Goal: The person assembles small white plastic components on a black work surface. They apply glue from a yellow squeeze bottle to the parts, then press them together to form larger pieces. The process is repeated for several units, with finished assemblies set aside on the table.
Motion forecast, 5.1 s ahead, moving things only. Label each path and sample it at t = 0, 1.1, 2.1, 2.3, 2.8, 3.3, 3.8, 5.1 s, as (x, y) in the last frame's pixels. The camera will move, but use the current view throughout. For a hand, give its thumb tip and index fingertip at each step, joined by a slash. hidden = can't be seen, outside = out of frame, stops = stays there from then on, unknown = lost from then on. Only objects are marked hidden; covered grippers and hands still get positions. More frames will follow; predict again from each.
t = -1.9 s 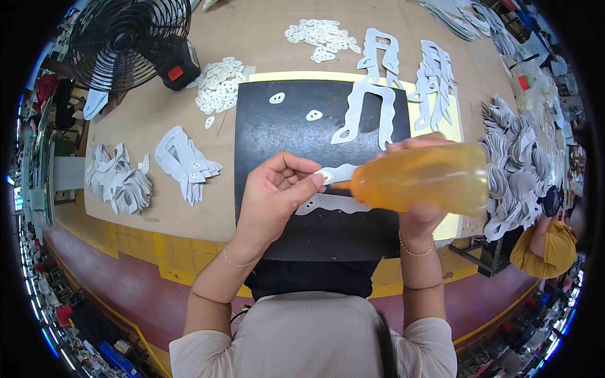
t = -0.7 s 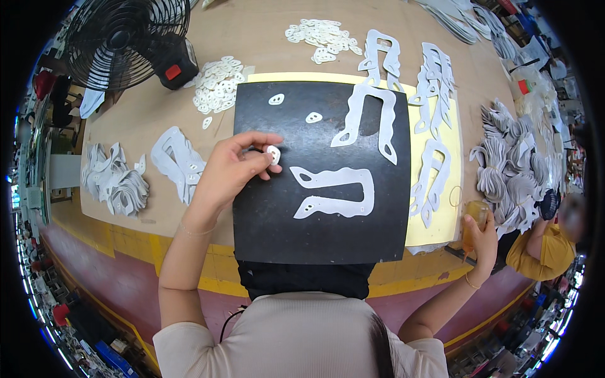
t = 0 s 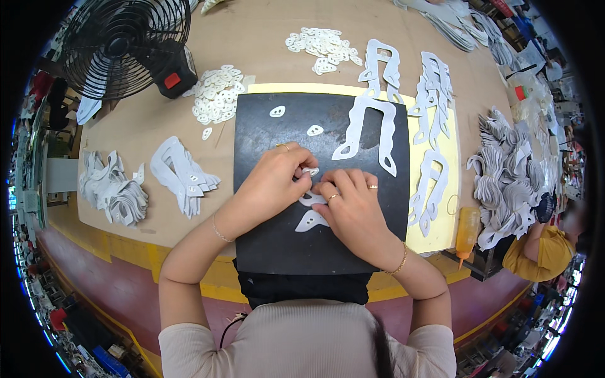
small white two-hole oval insert: (310, 171) (312, 178) (318, 184) (314, 187) stops
pale grey U-shaped wavy cutout: (314, 210) (312, 222) (316, 223) (315, 224) (314, 221) (322, 221) (331, 218) (335, 214)
left hand: (306, 176)/(309, 165) (306, 186)/(312, 175) (290, 190)/(307, 139) (298, 192)/(306, 138) (306, 188)/(309, 132) (303, 180)/(297, 130) (300, 195)/(287, 138) (320, 249)/(292, 165)
right hand: (320, 207)/(319, 190) (325, 223)/(322, 215) (332, 220)/(330, 213) (331, 222)/(326, 215) (330, 221)/(326, 214) (338, 220)/(334, 214) (325, 200)/(323, 191) (349, 256)/(349, 245)

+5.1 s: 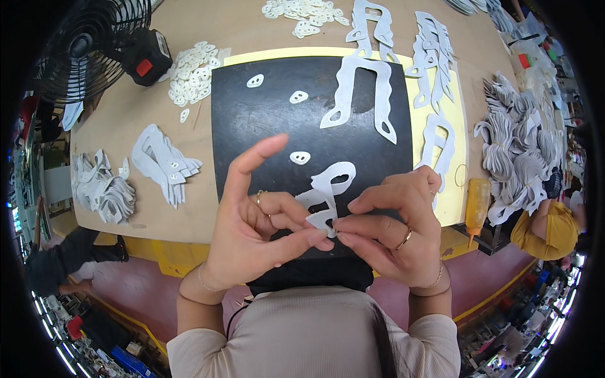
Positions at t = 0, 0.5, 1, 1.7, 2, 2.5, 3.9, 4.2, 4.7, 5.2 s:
pale grey U-shaped wavy cutout: (326, 191) (333, 207) (349, 224) (357, 227) (355, 228) (356, 246) (348, 204) (349, 209) (328, 204) (329, 161)
left hand: (310, 233)/(272, 137) (327, 261)/(302, 165) (324, 260)/(294, 160) (326, 274)/(307, 201) (327, 273)/(304, 200) (321, 265)/(310, 189) (261, 176)/(241, 147) (258, 191)/(245, 166) (301, 214)/(296, 194) (291, 170)/(285, 165)
right hand: (346, 239)/(344, 227) (353, 256)/(354, 254) (480, 266)/(446, 260) (349, 271)/(354, 266) (355, 270)/(368, 261) (431, 196)/(461, 176) (346, 186)/(348, 182) (345, 194)/(346, 189) (328, 206)/(324, 196) (316, 167)/(320, 156)

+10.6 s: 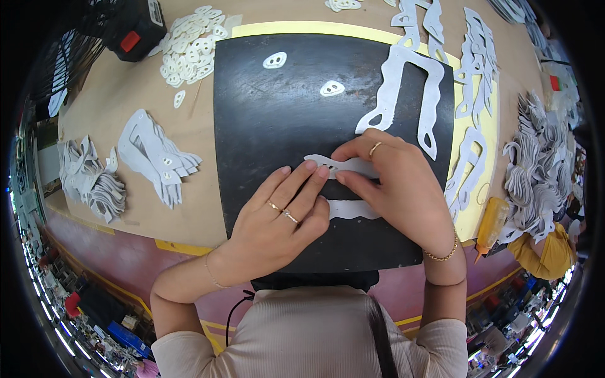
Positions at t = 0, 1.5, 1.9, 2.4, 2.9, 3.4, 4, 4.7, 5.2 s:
small white two-hole oval insert: (329, 167) (332, 167) (329, 166) (331, 167) (332, 167) (335, 184) (356, 223) stops
pale grey U-shaped wavy cutout: (357, 168) (365, 162) (363, 162) (365, 162) (366, 160) (352, 207) (360, 211) stops
left hand: (311, 215)/(314, 205) (319, 215)/(319, 213) (318, 216)/(334, 212) (314, 219)/(330, 217) (314, 216)/(334, 212) (316, 213)/(309, 183) (340, 243)/(345, 233) (346, 248)/(349, 233) (341, 242)/(343, 230)
right hand: (344, 173)/(343, 158) (352, 170)/(354, 155) (349, 170)/(351, 155) (354, 167)/(356, 154) (353, 164)/(355, 155) (348, 198)/(353, 187) (364, 237)/(362, 223) (366, 238)/(367, 228) (367, 238)/(375, 231)

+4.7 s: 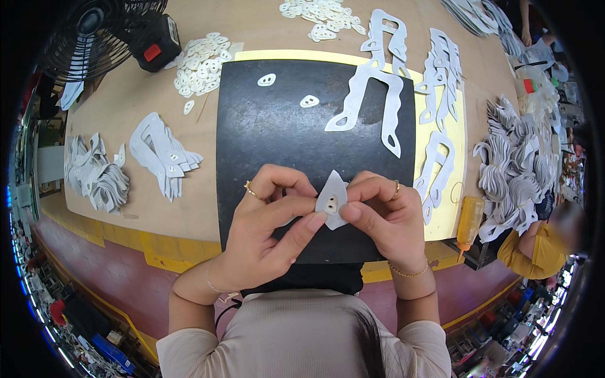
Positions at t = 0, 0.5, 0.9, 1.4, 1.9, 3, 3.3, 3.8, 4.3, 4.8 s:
small white two-hole oval insert: (331, 204) (329, 203) (333, 206) (339, 215) (338, 216) (336, 227) (337, 225) (338, 229) (337, 233) (338, 234)
pale grey U-shaped wavy cutout: (334, 192) (331, 191) (335, 195) (340, 203) (340, 203) (339, 214) (339, 213) (342, 216) (341, 220) (341, 221)
left hand: (320, 221)/(321, 208) (316, 219)/(316, 207) (320, 224)/(321, 212) (323, 230)/(332, 214) (324, 230)/(329, 216) (322, 238)/(328, 227) (320, 241)/(327, 229) (323, 243)/(325, 234) (321, 247)/(321, 237) (321, 250)/(320, 237)
right hand: (336, 212)/(336, 205) (337, 213)/(343, 206) (336, 222)/(345, 205) (337, 229)/(342, 216) (336, 226)/(342, 215) (341, 236)/(342, 221) (344, 235)/(350, 218) (346, 231)/(352, 216) (345, 233)/(342, 223) (345, 235)/(345, 227)

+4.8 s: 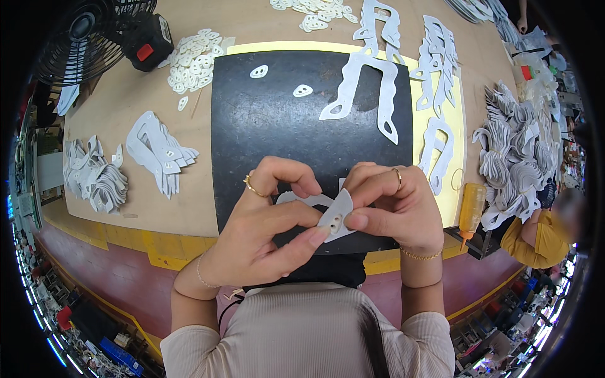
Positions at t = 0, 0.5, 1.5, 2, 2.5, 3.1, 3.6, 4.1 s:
small white two-hole oval insert: (335, 223) (335, 220) (337, 231) (334, 231) (334, 216) (332, 203) (340, 196) (332, 201)
pale grey U-shaped wavy cutout: (337, 210) (337, 207) (340, 218) (338, 218) (336, 202) (335, 191) (344, 184) (337, 190)
left hand: (318, 240)/(317, 227) (320, 236)/(319, 223) (325, 245)/(318, 237) (323, 242)/(319, 234) (321, 228)/(322, 220) (332, 220)/(328, 212) (328, 221)/(337, 205) (326, 220)/(326, 211)
right hand: (342, 223)/(342, 215) (339, 225)/(341, 214) (345, 224)/(346, 217) (340, 223)/(341, 214) (337, 211)/(339, 206) (335, 202)/(341, 198) (345, 194)/(346, 192) (336, 205)/(342, 199)

